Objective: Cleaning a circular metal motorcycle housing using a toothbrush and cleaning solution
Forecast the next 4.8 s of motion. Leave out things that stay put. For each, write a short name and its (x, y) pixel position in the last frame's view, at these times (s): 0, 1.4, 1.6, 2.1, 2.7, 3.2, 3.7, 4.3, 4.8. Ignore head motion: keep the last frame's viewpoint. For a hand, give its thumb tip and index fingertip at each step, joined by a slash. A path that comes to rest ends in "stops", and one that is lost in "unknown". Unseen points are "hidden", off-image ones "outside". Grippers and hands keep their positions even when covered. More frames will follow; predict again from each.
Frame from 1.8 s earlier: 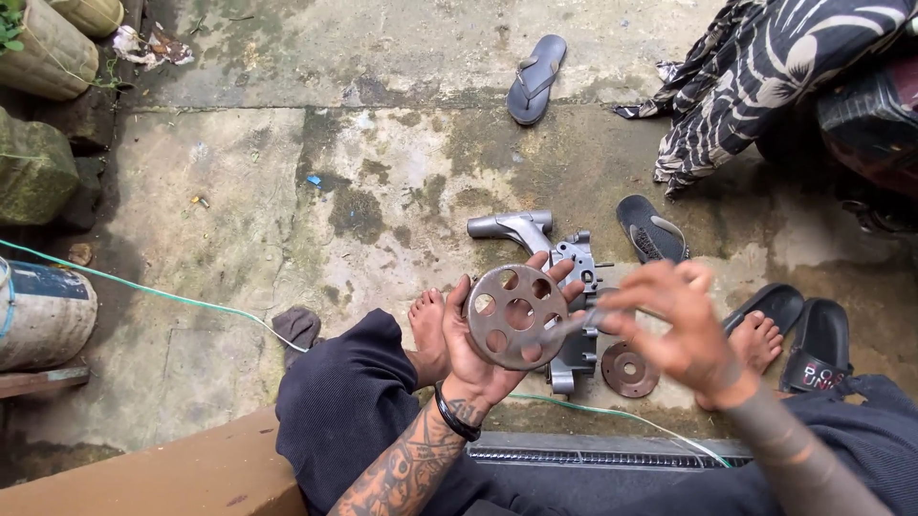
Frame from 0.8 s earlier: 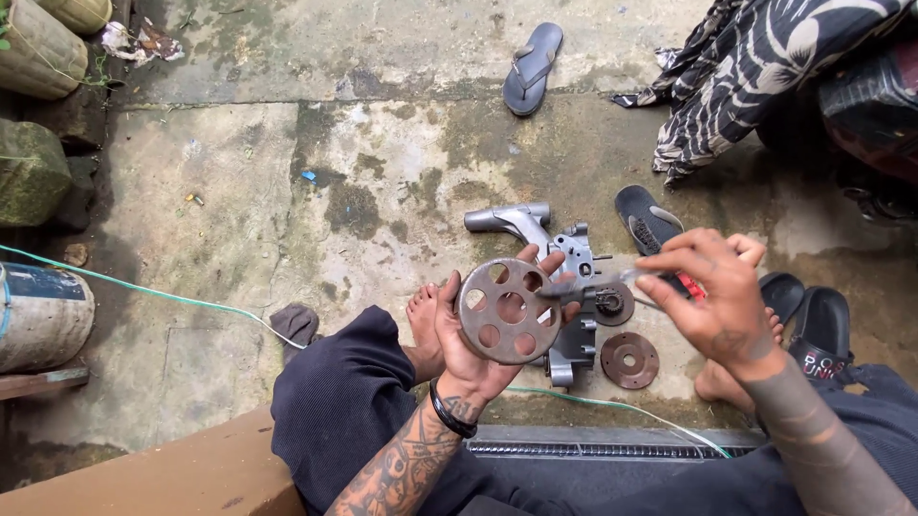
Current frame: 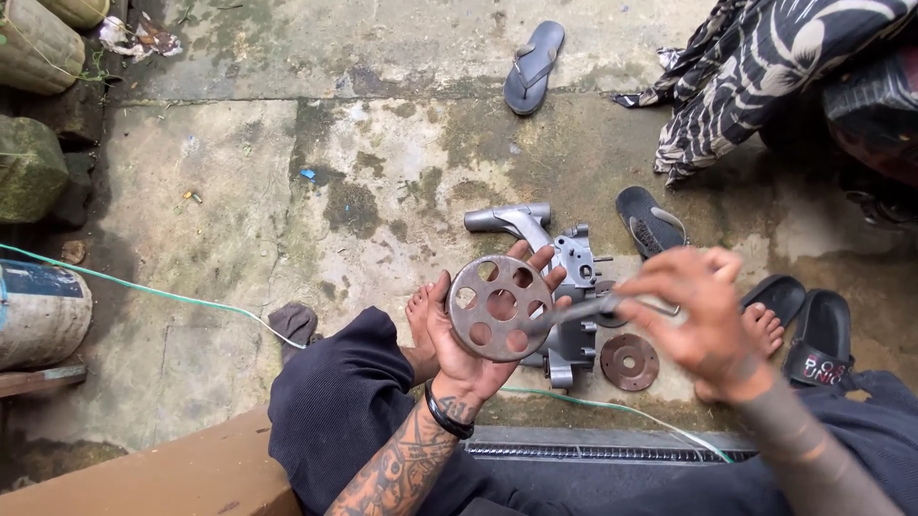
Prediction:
round metal housing with holes: (501, 308) (536, 332) (534, 329) (530, 329) (511, 315) (501, 308) (502, 308) (512, 311) (534, 328)
clear gray toothbrush: (581, 310) (543, 353) (592, 266) (579, 294) (583, 291) (556, 346) (606, 294) (599, 287) (576, 319)
left hand: (439, 271)/(520, 239) (487, 287)/(565, 264) (489, 284)/(562, 263) (481, 283)/(559, 260) (455, 273)/(535, 245) (445, 273)/(527, 238) (445, 274)/(524, 238) (457, 274)/(534, 243) (485, 282)/(563, 260)
right hand: (617, 304)/(621, 287) (590, 329)/(583, 315) (610, 286)/(614, 272) (611, 295)/(615, 280) (618, 290)/(620, 275) (601, 328)/(595, 311) (626, 310)/(622, 291) (624, 301)/(622, 285) (619, 310)/(619, 292)

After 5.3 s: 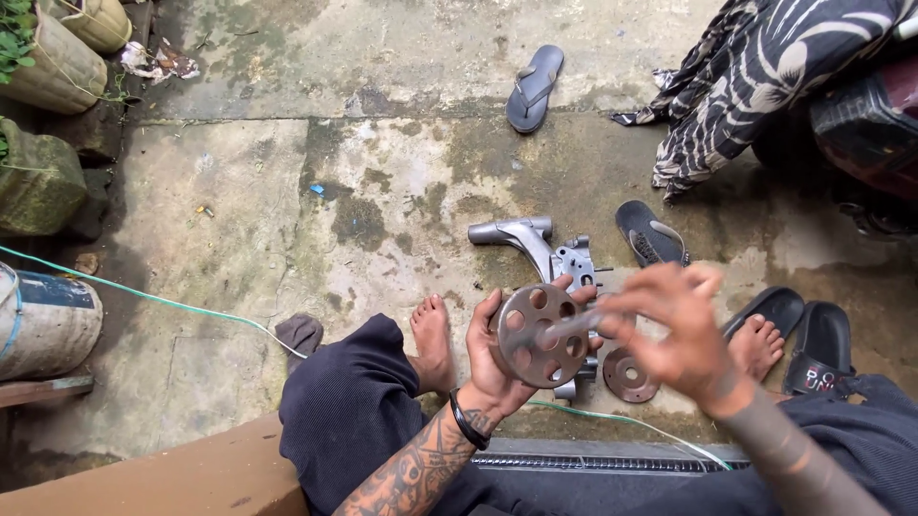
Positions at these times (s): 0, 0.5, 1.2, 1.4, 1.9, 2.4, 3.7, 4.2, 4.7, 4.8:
round metal housing with holes: (541, 335) (538, 332) (531, 327) (525, 326) (518, 319) (515, 313) (514, 316) (520, 320) (528, 326) (529, 327)
clear gray toothbrush: (571, 325) (579, 300) (590, 285) (589, 300) (565, 347) (616, 278) (595, 311) (589, 304) (553, 343) (560, 320)
left hand: (493, 287)/(565, 270) (489, 283)/(563, 268) (479, 282)/(553, 262) (476, 282)/(552, 259) (468, 279)/(545, 252) (463, 276)/(537, 250) (457, 277)/(535, 249) (466, 279)/(542, 255) (479, 282)/(554, 261) (477, 283)/(554, 262)
right hand: (595, 325)/(598, 310) (603, 307)/(606, 294) (605, 307)/(610, 291) (619, 302)/(621, 286) (606, 339)/(600, 321) (634, 300)/(633, 283) (619, 318)/(620, 302) (618, 310)/(619, 294) (589, 329)/(591, 315) (597, 312)/(601, 299)

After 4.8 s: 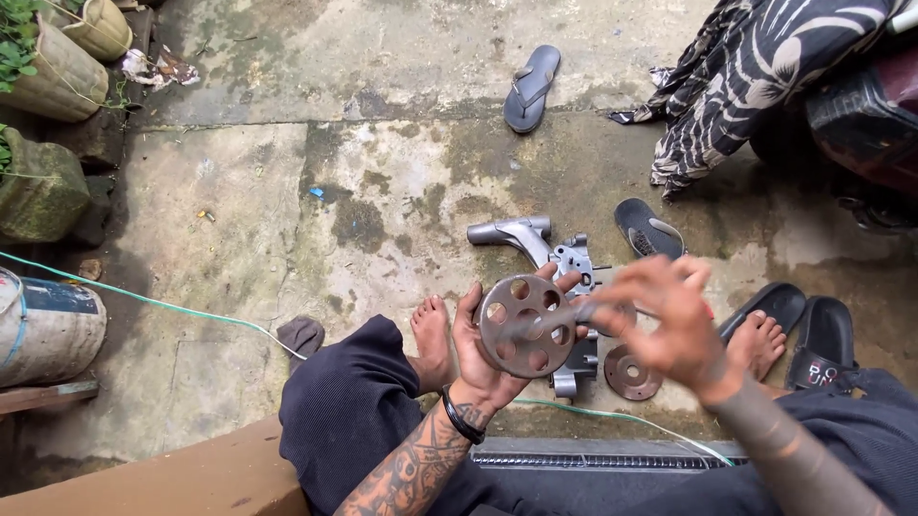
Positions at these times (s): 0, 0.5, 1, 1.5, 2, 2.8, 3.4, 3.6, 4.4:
round metal housing with holes: (526, 325) (537, 332) (537, 331) (529, 328) (516, 322) (500, 316) (500, 315) (506, 314) (531, 329)
clear gray toothbrush: (556, 318) (559, 332) (597, 275) (552, 349) (597, 286) (582, 314) (570, 321) (554, 356) (584, 287)
left hand: (474, 282)/(550, 260) (486, 284)/(561, 265) (489, 287)/(561, 273) (475, 283)/(556, 261) (457, 281)/(539, 252) (447, 281)/(524, 243) (441, 278)/(518, 244) (445, 278)/(524, 245) (484, 285)/(558, 261)
right hand: (594, 309)/(597, 297) (589, 326)/(592, 311) (618, 290)/(619, 277) (587, 328)/(589, 314) (618, 304)/(621, 287) (619, 313)/(619, 295) (606, 316)/(608, 303) (590, 337)/(594, 322) (606, 305)/(609, 290)

